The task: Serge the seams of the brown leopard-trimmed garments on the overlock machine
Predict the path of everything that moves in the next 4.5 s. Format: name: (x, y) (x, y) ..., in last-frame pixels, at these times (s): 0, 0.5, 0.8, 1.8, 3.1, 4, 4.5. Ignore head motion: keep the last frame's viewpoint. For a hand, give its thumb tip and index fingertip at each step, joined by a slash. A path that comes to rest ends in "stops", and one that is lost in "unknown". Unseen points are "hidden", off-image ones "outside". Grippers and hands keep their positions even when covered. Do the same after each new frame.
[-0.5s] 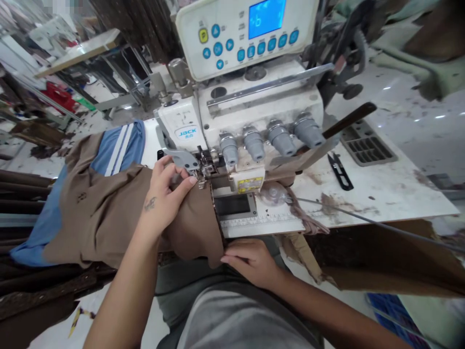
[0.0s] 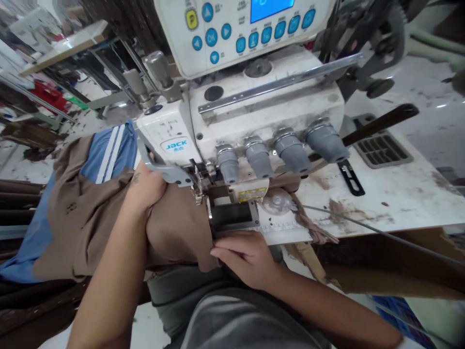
brown leopard-trimmed garment: (142, 223) (132, 220) (122, 231) (116, 229) (133, 207) (98, 235) (91, 217)
right hand: (213, 248)/(215, 263) (206, 256)/(218, 268) (202, 258)/(215, 272) (195, 293)/(218, 294) (201, 279)/(216, 286) (196, 240)/(216, 251) (196, 229)/(193, 237)

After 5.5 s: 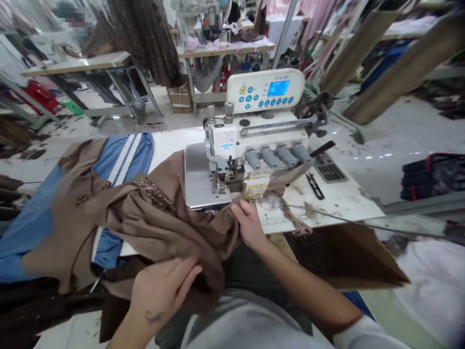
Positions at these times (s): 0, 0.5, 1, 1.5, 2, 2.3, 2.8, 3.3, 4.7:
brown leopard-trimmed garment: (163, 223) (226, 271) (216, 271) (209, 262) (205, 236) (202, 235) (210, 244) (209, 236) (200, 238)
left hand: (192, 266)/(192, 263) (178, 238)/(185, 230) (182, 277)/(186, 240) (196, 224)/(200, 228) (204, 200)/(204, 186) (197, 205)/(202, 206) (212, 196)/(212, 196) (213, 183)/(208, 183) (170, 260)/(169, 247)

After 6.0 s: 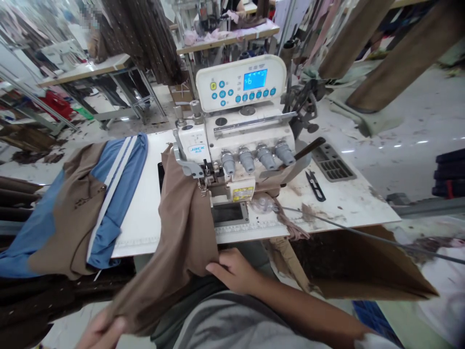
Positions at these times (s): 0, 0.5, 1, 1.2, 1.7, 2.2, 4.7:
brown leopard-trimmed garment: (178, 242) (149, 244) (171, 204) (170, 211) (165, 204) (169, 199) (170, 195)
right hand: (205, 266)/(223, 277) (204, 263)/(209, 272) (203, 208)/(206, 225) (201, 213)/(209, 230) (205, 243)/(201, 238) (206, 238)/(220, 252) (199, 253)/(209, 265)

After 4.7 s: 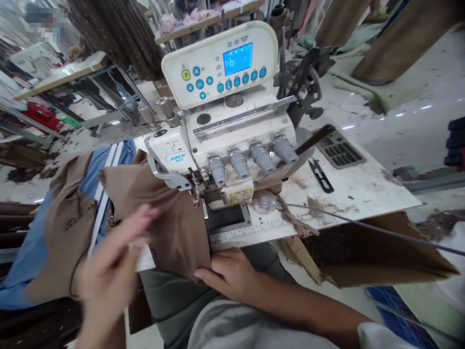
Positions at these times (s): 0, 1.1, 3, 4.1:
brown leopard-trimmed garment: (160, 208) (133, 199) (159, 303) (180, 254)
right hand: (197, 273)/(212, 280) (199, 228)/(194, 235) (202, 313)/(215, 297) (201, 249)/(213, 261)

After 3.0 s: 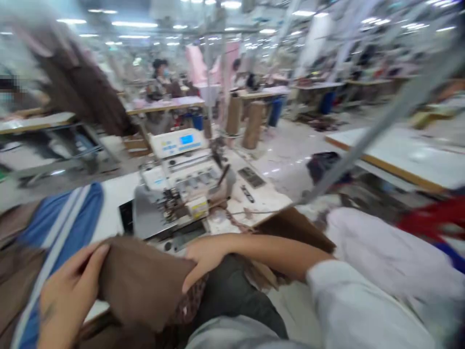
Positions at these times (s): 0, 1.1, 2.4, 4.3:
brown leopard-trimmed garment: (142, 291) (158, 255) (156, 250) (126, 295)
right hand: (178, 288)/(187, 277) (174, 253)/(184, 261) (176, 251)/(185, 263) (170, 254)/(188, 259)

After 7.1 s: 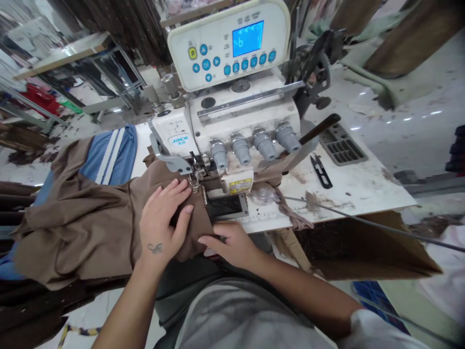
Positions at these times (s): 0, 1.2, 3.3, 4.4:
brown leopard-trimmed garment: (120, 223) (92, 224) hidden hidden
left hand: (189, 206)/(193, 190) (180, 176)/(186, 168) unknown
right hand: (199, 237)/(218, 248) (204, 211)/(196, 217) (203, 230)/(224, 235) outside

